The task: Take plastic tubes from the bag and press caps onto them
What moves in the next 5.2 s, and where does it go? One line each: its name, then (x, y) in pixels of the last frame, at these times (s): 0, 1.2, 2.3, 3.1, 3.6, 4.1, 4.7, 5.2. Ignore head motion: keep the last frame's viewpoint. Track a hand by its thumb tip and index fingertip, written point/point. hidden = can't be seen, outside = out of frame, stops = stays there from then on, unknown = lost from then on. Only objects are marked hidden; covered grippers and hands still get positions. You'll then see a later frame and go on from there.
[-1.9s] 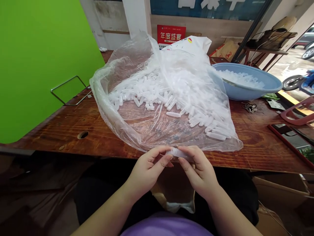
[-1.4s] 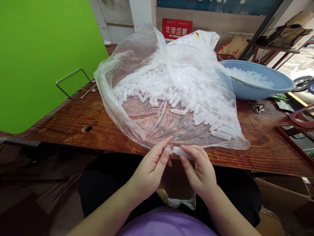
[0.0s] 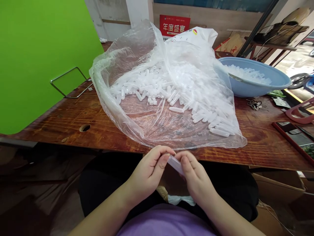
translucent plastic tube: (177, 165) (174, 176) hidden hidden hidden hidden hidden hidden
translucent plastic tube: hidden hidden hidden (165, 130) (176, 175) (177, 176) (175, 180) hidden
small translucent cap: hidden hidden (167, 134) (187, 137) (188, 175) (185, 177) hidden hidden
left hand: (168, 153)/(173, 154) (173, 169)/(176, 169) (124, 105)/(120, 98) (160, 131)/(165, 127) (180, 180)/(183, 179) (176, 180)/(178, 178) (173, 183)/(174, 184) (162, 170)/(166, 157)
right hand: (179, 158)/(172, 165) (183, 156)/(180, 156) (169, 138)/(164, 134) (186, 143)/(187, 134) (185, 174)/(187, 178) (185, 177)/(183, 178) (179, 174)/(184, 187) (180, 186)/(183, 189)

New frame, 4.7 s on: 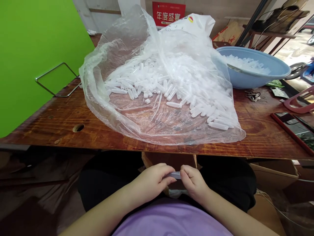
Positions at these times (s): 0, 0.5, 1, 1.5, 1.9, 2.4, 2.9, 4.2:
translucent plastic tube: hidden hidden hidden (159, 160) (165, 161) (168, 162) (170, 162) hidden
small translucent cap: (147, 101) (147, 101) (157, 128) (172, 167) (171, 165) (174, 164) (176, 164) hidden
left hand: (173, 179)/(174, 179) (162, 166)/(166, 152) (172, 166)/(169, 170) (159, 146)/(157, 151) (164, 148)/(164, 153) (164, 149)/(163, 155) (165, 150)/(164, 156) (171, 161)/(166, 152)
right hand: (179, 169)/(185, 181) (180, 182)/(183, 184) (151, 105)/(147, 107) (173, 171)/(163, 162) (172, 168)/(168, 164) (171, 164)/(173, 166) (175, 164)/(175, 169) (174, 148)/(175, 152)

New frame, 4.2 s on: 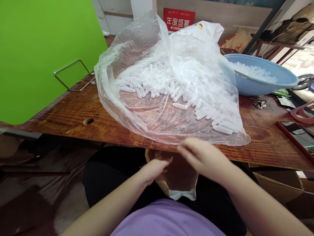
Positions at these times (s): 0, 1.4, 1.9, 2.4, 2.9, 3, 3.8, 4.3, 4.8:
translucent plastic tube: (180, 106) (184, 153) (188, 160) (184, 166) (180, 167) (180, 168) (175, 172) hidden hidden
small translucent cap: hidden (173, 151) (174, 159) (172, 159) (169, 162) (168, 164) (168, 170) hidden hidden
left hand: (174, 161)/(169, 151) (173, 154)/(175, 147) (171, 163)/(177, 158) (171, 164)/(175, 161) (169, 165)/(171, 163) (169, 167)/(169, 165) (171, 173)/(169, 173) (171, 151)/(175, 148) (161, 97)/(160, 97)
right hand: (178, 147)/(179, 151) (194, 162)/(187, 156) (185, 163)/(182, 155) (180, 168)/(179, 157) (175, 172)/(175, 166) (175, 170)/(176, 176) (174, 164)/(177, 177) (216, 128)/(217, 125) (211, 132)/(212, 126)

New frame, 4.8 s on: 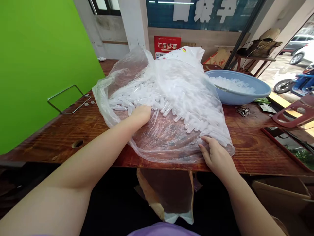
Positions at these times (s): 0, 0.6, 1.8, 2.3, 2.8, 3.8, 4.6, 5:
translucent plastic tube: hidden (177, 160) (179, 178) (174, 180) (177, 180) hidden hidden hidden
small translucent cap: hidden (167, 154) (165, 172) (164, 176) (163, 178) hidden hidden hidden
translucent plastic tube: hidden hidden hidden hidden hidden hidden (206, 141) (202, 147)
left hand: (151, 114)/(151, 113) (169, 156)/(167, 149) (167, 176)/(169, 171) (166, 180)/(169, 175) (164, 182)/(166, 178) (162, 201)/(168, 182) (147, 113)/(148, 109) (150, 120)/(146, 114)
right hand: (200, 146)/(200, 138) (180, 168)/(176, 161) (176, 183)/(177, 174) (171, 184)/(170, 179) (176, 181)/(173, 175) (205, 138)/(200, 135) (206, 146)/(204, 140) (200, 152)/(202, 144)

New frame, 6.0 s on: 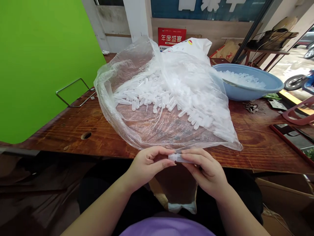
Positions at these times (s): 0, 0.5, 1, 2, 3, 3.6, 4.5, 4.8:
translucent plastic tube: (184, 158) (182, 166) (186, 172) (177, 177) hidden hidden hidden hidden
small translucent cap: (172, 157) (173, 165) (172, 171) (169, 176) hidden hidden hidden hidden
translucent plastic tube: hidden hidden hidden hidden (192, 141) (184, 155) (188, 175) (183, 176)
small translucent cap: hidden hidden hidden hidden hidden (172, 153) (173, 165) (173, 170)
left hand: (174, 163)/(174, 154) (173, 170)/(180, 169) (173, 177)/(175, 173) (171, 181)/(171, 181) (158, 114)/(155, 113) (174, 160)/(178, 147) (178, 180)/(188, 171) (173, 173)/(180, 168)
right hand: (187, 164)/(180, 158) (187, 163)/(178, 164) (183, 176)/(181, 169) (180, 173)/(178, 175) (192, 145)/(188, 138) (188, 160)/(182, 154) (191, 164)/(181, 172) (187, 173)/(183, 178)

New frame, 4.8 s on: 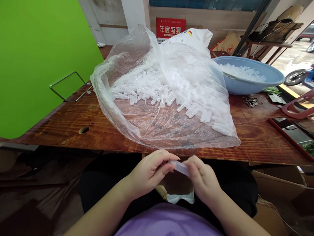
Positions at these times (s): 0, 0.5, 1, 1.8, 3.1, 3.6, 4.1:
translucent plastic tube: hidden hidden hidden hidden (198, 138) (188, 148) (183, 154)
small translucent cap: hidden hidden hidden hidden (160, 94) (176, 143) (174, 149)
left hand: (172, 165)/(179, 160) (167, 161)/(171, 158) (164, 164)/(170, 162) (173, 176)/(176, 167) (163, 97)/(163, 95) (178, 146)/(178, 142) (177, 150)/(176, 147)
right hand: (185, 166)/(181, 170) (180, 170)/(178, 162) (175, 167)/(173, 162) (195, 116)/(191, 116) (198, 143)/(202, 137) (190, 153)/(185, 146) (185, 155)/(184, 150)

